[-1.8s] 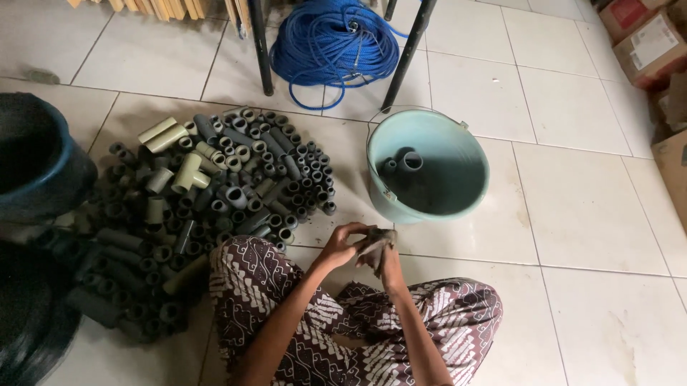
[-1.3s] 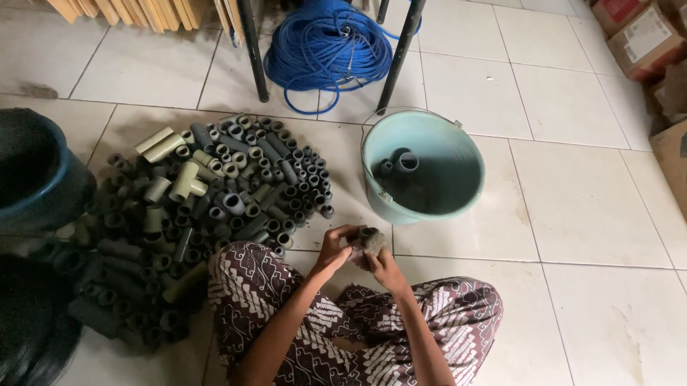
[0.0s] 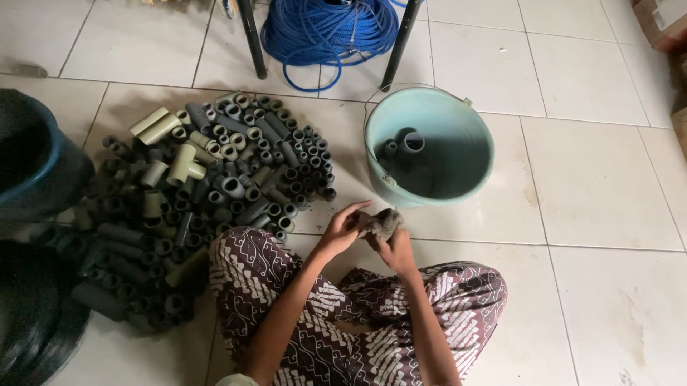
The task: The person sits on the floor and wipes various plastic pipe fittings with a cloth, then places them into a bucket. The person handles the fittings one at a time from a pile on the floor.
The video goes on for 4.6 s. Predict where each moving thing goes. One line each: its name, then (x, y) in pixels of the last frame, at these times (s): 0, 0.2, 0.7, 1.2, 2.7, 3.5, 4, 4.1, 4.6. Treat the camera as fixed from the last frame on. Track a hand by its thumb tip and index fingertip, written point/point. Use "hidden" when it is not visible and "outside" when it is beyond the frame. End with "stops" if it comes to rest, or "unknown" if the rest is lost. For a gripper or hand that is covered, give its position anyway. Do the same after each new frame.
dirty grey cloth: (382, 224) (385, 228) (373, 237) (370, 241) (357, 236) (353, 232) (358, 216) (354, 215) (363, 225)
short grey-green pipe fitting: (360, 221) (361, 224) (344, 210) (348, 192) (440, 139) (430, 148) (425, 154) stops
left hand: (369, 222)/(374, 203) (370, 221)/(374, 217) (331, 200)/(345, 203) (357, 205)/(351, 195) (435, 159)/(433, 153) (473, 145)/(463, 142) (366, 239)/(364, 226) (365, 236)/(365, 231) (369, 248)/(379, 240)
right hand: (371, 224)/(390, 246) (377, 223)/(380, 252) (364, 228)/(376, 229) (359, 236)/(367, 231) (352, 231)/(352, 238) (357, 237)/(356, 228) (364, 228)/(360, 228) (370, 233)/(370, 235) (356, 241)/(356, 247)

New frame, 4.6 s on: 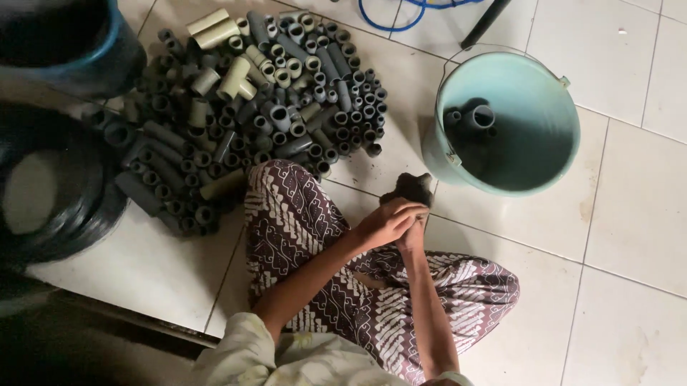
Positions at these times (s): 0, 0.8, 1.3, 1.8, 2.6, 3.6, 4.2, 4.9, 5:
dirty grey cloth: (411, 191) (422, 204) (426, 209) (430, 200) (408, 190) (404, 196) (404, 204) stops
grey-green pipe tee fitting: hidden hidden hidden hidden hidden (357, 130) (403, 180) stops
left hand: (411, 216)/(426, 211) (409, 209)/(408, 200) (410, 214)/(419, 199) (421, 229)/(417, 227) (412, 211)/(413, 209) (370, 149)/(369, 131) (402, 187)/(402, 165) (400, 164)/(407, 155) (402, 166)/(405, 158)
right hand: (397, 205)/(396, 210) (393, 210)/(404, 205) (422, 203)/(425, 202) (427, 205)/(423, 202) (424, 201)/(422, 198) (424, 201)/(415, 194) (419, 195)/(407, 189) (432, 213)/(428, 203) (432, 206)/(425, 195)

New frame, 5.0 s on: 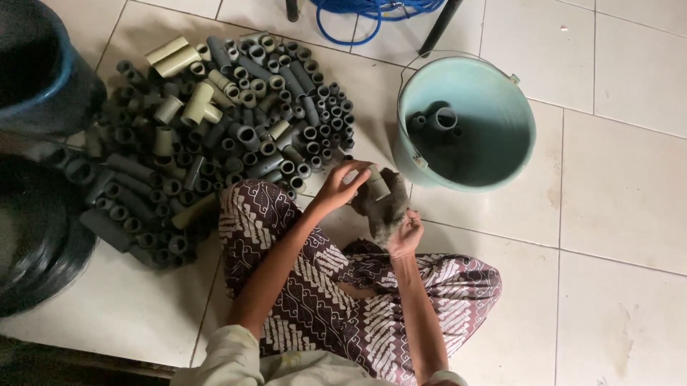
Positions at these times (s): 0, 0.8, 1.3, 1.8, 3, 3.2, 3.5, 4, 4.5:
dirty grey cloth: (384, 208) (399, 212) (400, 218) (374, 216) (373, 200) (373, 203) (366, 205) (383, 211) (396, 214)
grey-green pipe tee fitting: (372, 182) (382, 200) (382, 201) (373, 199) (366, 189) (366, 190) (361, 196) (373, 196) (386, 173)
left hand: (372, 171)/(375, 163) (382, 190)/(386, 180) (384, 194)/(388, 184) (382, 202)/(389, 193) (368, 189)/(363, 186) (380, 186)/(362, 193) (363, 191)/(356, 195) (382, 185)/(363, 198) (380, 181)/(373, 177)
right hand: (410, 207)/(401, 197) (403, 213)/(403, 199) (402, 207)/(403, 222) (380, 209)/(387, 211) (368, 211)/(378, 195) (366, 214)/(378, 200) (363, 211)/(374, 198) (393, 202)/(381, 216) (373, 196)/(396, 179)

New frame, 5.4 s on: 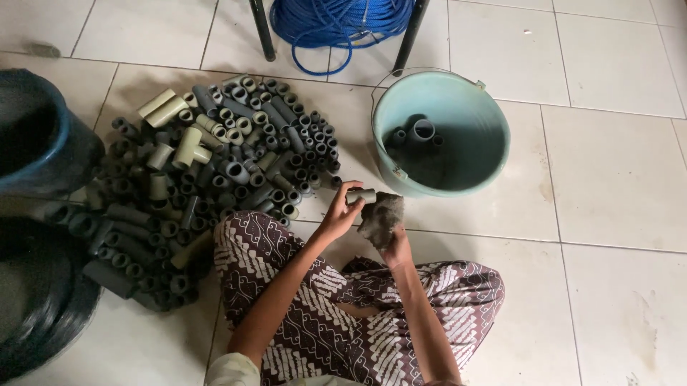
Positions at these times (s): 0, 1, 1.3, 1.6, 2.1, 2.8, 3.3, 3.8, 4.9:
dirty grey cloth: (382, 220) (387, 221) (384, 224) (384, 229) (392, 219) (374, 231) (375, 234) (386, 220) (391, 230)
grey-green pipe tee fitting: (361, 196) (373, 215) (371, 218) (372, 217) (374, 214) (368, 210) (370, 216) (364, 197) (373, 222)
left hand: (363, 200)/(362, 186) (362, 207)/(363, 213) (363, 210)/(363, 216) (368, 223)/(370, 211) (369, 216)/(363, 211) (375, 225)/(367, 219) (372, 223)/(377, 208) (364, 202)/(353, 197) (379, 229)/(375, 226)
right hand: (388, 212)/(381, 206) (380, 223)/(380, 231) (374, 228)/(375, 221) (385, 224)/(383, 236) (387, 219)/(385, 225) (380, 214)/(374, 227) (375, 218)/(371, 229) (390, 214)/(379, 207) (380, 218)/(401, 226)

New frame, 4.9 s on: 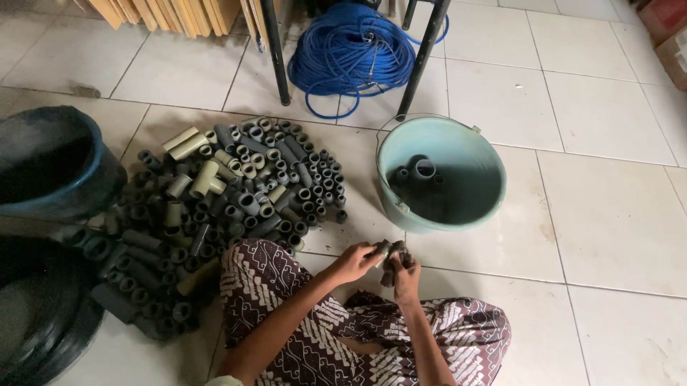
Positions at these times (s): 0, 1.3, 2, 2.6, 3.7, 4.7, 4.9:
dirty grey cloth: (395, 261) (389, 257) (394, 250) (396, 241) (382, 269) (382, 238) (381, 243)
grey-green pipe tee fitting: (378, 252) (377, 249) (381, 250) (363, 228) (371, 243) (360, 233) (362, 232)
left hand: (384, 258)/(379, 256) (373, 256)/(371, 248) (375, 238)/(378, 250) (365, 230)/(367, 230) (382, 249)/(385, 231) (371, 231)/(365, 222) (368, 225)/(361, 219)
right hand: (385, 247)/(405, 258) (381, 249)/(377, 270) (386, 251)/(382, 249) (413, 243)/(417, 252) (374, 252)/(378, 251) (380, 249)/(381, 228) (381, 248)/(382, 236)

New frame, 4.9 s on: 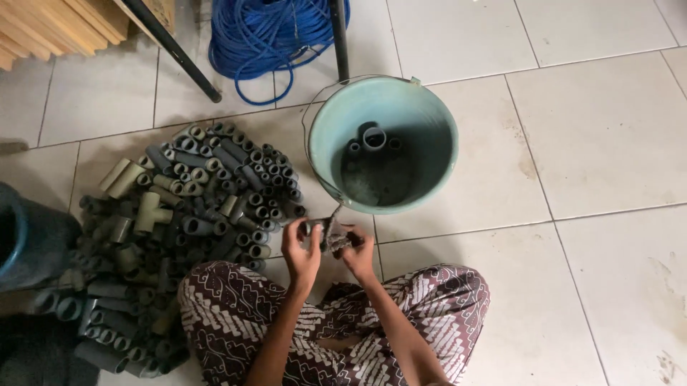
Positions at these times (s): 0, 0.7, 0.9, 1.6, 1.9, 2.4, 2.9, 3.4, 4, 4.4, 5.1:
dirty grey cloth: (336, 235) (340, 235) (339, 236) (339, 238) (339, 237) (340, 238) (339, 240) (351, 237) (349, 239) (350, 233) (344, 234)
grey-green pipe tee fitting: (316, 227) hidden hidden hidden hidden hidden hidden (356, 167) stops
left hand: (313, 224)/(304, 219) (349, 158)/(358, 155) (346, 161)/(355, 159) (347, 164)/(354, 164) (346, 158)/(350, 160) (353, 163)/(352, 169) (354, 160)/(353, 165) (356, 162)/(330, 175) (328, 231)/(321, 225) (287, 224)/(274, 210) (308, 217)/(301, 205)
right hand: (338, 240)/(335, 227) (338, 236)/(339, 231) (338, 237)/(340, 232) (338, 238)/(339, 233) (336, 237)/(339, 232) (337, 240)/(338, 232) (338, 241)/(338, 232) (365, 227)/(350, 222) (365, 230)/(349, 225) (369, 231)/(350, 223) (358, 229)/(341, 217)

